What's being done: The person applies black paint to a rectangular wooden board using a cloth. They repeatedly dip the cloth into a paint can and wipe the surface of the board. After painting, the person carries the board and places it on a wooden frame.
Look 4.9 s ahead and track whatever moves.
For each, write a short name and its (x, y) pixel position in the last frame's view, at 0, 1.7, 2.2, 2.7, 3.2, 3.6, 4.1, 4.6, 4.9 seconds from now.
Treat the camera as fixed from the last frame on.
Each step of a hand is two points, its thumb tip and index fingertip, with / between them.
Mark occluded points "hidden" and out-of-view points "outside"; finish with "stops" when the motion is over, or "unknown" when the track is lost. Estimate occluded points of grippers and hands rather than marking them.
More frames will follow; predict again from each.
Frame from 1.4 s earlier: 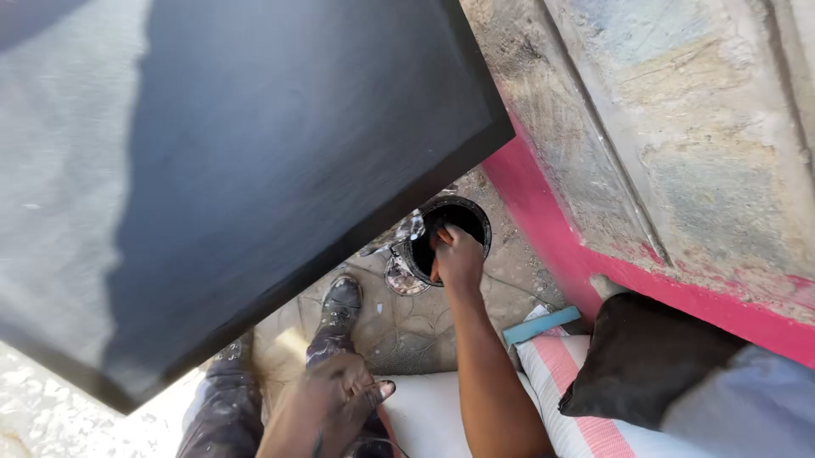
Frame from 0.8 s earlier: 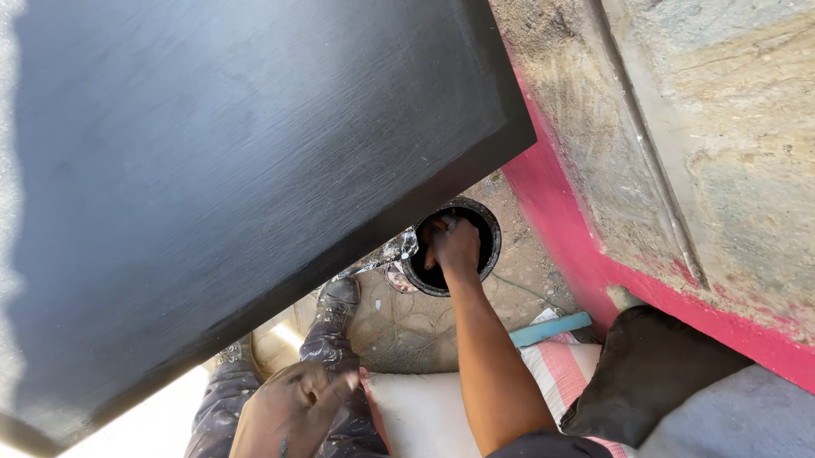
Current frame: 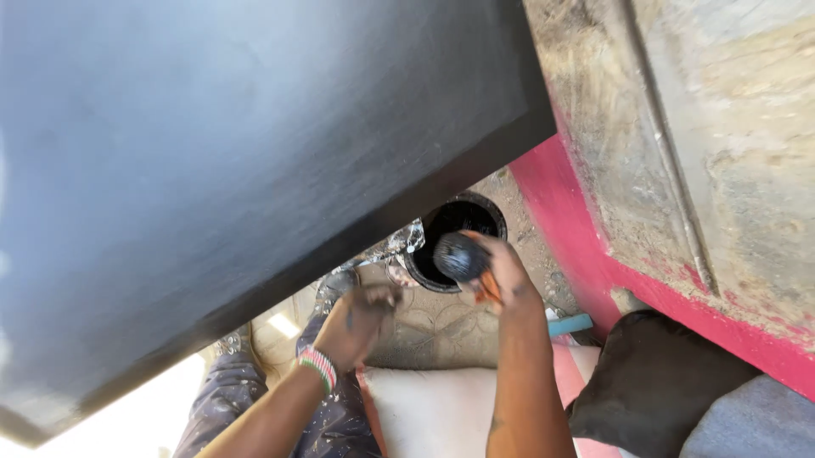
orange cloth soaked in black paint: (465, 261) (190, 332) (183, 319) (648, 80) (445, 228) (441, 224) (441, 263) (441, 261) (502, 273)
left hand: (390, 301)/(401, 301) outside/(39, 160) outside/(96, 156) outside/(84, 155) (358, 341)/(373, 378) (364, 339)/(361, 369) (376, 319)/(371, 283) (390, 311)/(393, 275) (387, 323)/(402, 303)
right hand: (465, 236)/(456, 237) (187, 322)/(181, 314) (196, 314)/(177, 330) (640, 82)/(664, 46) (452, 230)/(438, 242) (444, 230)/(439, 240) (443, 255)/(441, 240) (444, 240)/(435, 241) (512, 240)/(494, 262)

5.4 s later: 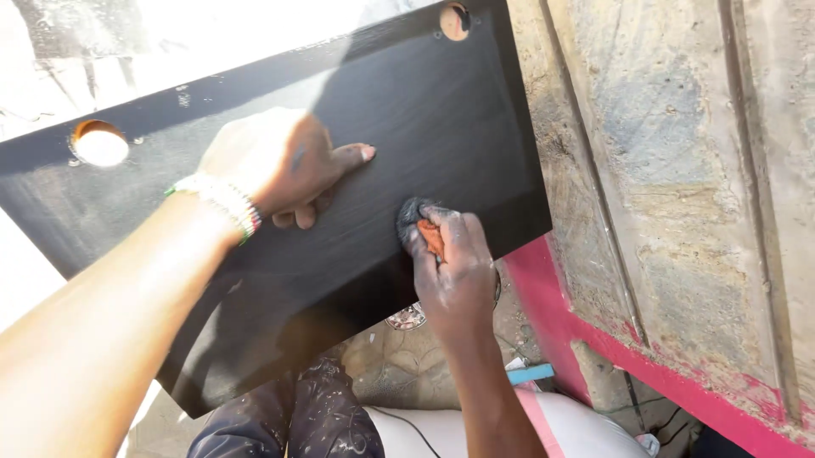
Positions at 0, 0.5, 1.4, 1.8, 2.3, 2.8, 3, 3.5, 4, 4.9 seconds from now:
orange cloth soaked in black paint: (420, 229) (491, 219) (400, 263) (570, 172) (462, 228) (295, 306) (563, 156) (485, 180) (219, 320) (436, 284)
left hand: (375, 145)/(318, 211) (376, 114)/(306, 199) (385, 101)/(318, 192) (372, 100)/(303, 187) (379, 108)/(320, 193) (381, 114)/(321, 198) (379, 115)/(315, 200) (377, 98)/(299, 186) (375, 98)/(304, 190) (412, 355)/(415, 357)
right hand: (423, 238)/(428, 214) (496, 221)/(491, 224) (431, 243)/(402, 277) (572, 177)/(573, 162) (472, 230)/(462, 226) (291, 306)/(289, 314) (556, 161)/(558, 146) (487, 187)/(493, 178) (201, 324)/(214, 294) (438, 287)/(438, 287)

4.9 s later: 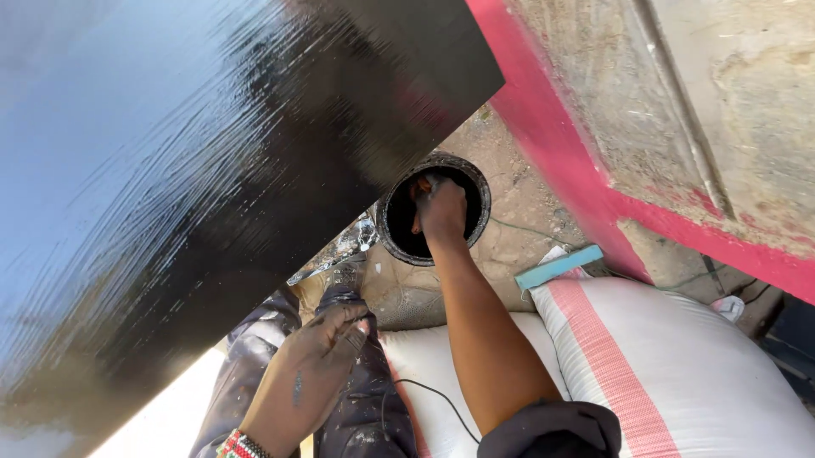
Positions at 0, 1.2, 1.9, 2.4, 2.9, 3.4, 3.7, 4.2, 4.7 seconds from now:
orange cloth soaked in black paint: (423, 193) (408, 257) (429, 200) (433, 240) (428, 205) (439, 239) (456, 244) (334, 321) (68, 147)
left hand: (364, 323)/(379, 318) (376, 283)/(383, 257) (357, 288)/(366, 276) (382, 271)/(388, 262) (377, 275)/(386, 269) (388, 267)/(395, 262) (396, 283)/(410, 273) outside outside
right hand: (426, 198)/(428, 196) (405, 257)/(400, 253) (427, 199)/(421, 223) (430, 224)/(427, 215) (426, 193)/(421, 219) (431, 217)/(430, 221) (442, 225)/(435, 227) (361, 305)/(331, 242) (33, 154)/(44, 78)

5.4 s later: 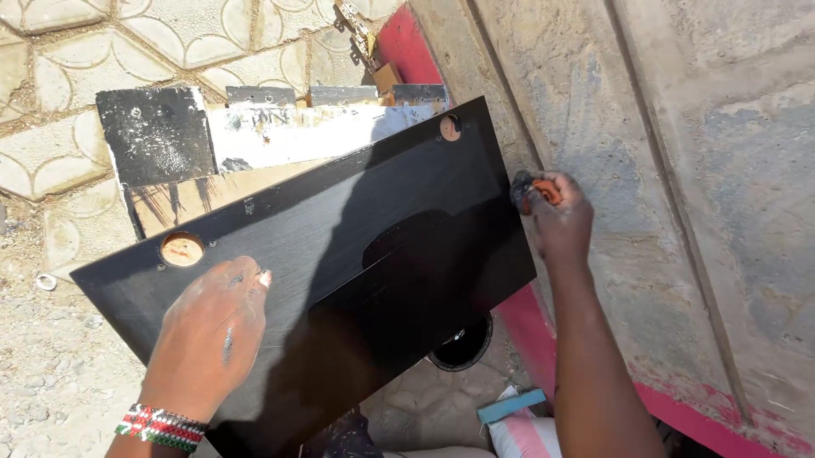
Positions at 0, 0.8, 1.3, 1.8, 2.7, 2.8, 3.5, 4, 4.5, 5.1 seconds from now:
orange cloth soaked in black paint: (534, 192) (341, 275) (438, 188) (370, 185) (211, 256) (168, 290) (458, 347) (436, 316) (450, 349) (440, 349)
left hand: (254, 288)/(242, 316) (218, 266)/(223, 321) unknown
right hand: (534, 195)/(535, 179) (355, 271)/(350, 254) (432, 186)/(435, 177) (400, 168)/(397, 160) (220, 273)/(233, 263) (183, 300)/(192, 293) (460, 349)/(459, 332) (440, 320)/(438, 313) (450, 341)/(444, 330) (442, 335)/(437, 342)

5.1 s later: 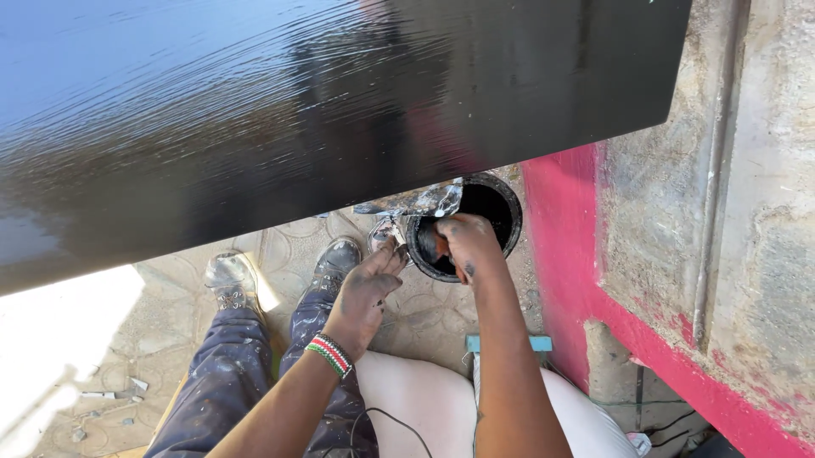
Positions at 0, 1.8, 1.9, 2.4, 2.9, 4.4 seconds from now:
orange cloth soaked in black paint: (434, 243) outside outside outside outside hidden
left hand: (401, 284)/(391, 241) outside outside unknown
right hand: (443, 224)/(434, 233) outside outside outside outside unknown

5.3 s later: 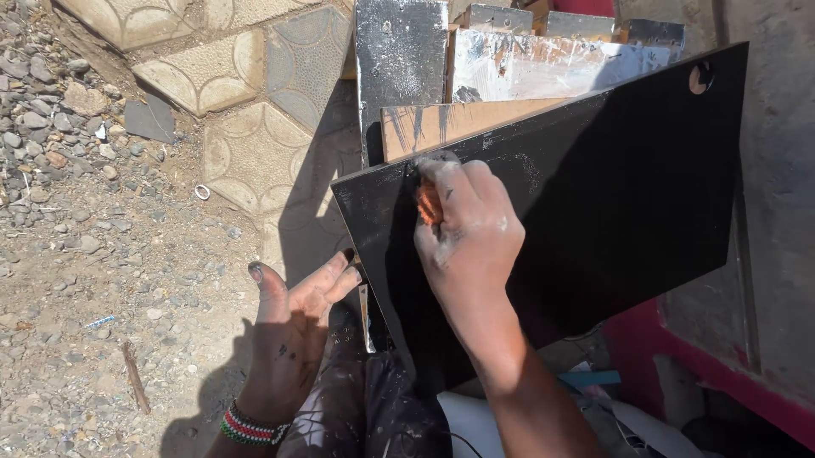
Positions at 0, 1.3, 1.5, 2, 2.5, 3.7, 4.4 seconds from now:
orange cloth soaked in black paint: (428, 196) (421, 344) (435, 371) (426, 370) (441, 380) (556, 290) (549, 288)
black rectangular wooden board with two holes: (548, 210) (548, 210) (548, 210) (513, 193) (511, 187) (640, 251) (640, 251)
left hand: (258, 271)/(349, 257) (273, 194)/(314, 213) (310, 238)/(328, 240) (339, 78)/(382, 80) (389, 13)/(348, 48) (557, 371)/(547, 359) (531, 362)/(523, 350)
right hand: (436, 222)/(426, 168) (422, 337)/(457, 333) (438, 373)/(422, 384) (429, 380)/(449, 363) (444, 379)/(455, 369) (561, 296)/(556, 290) (559, 290)/(547, 284)

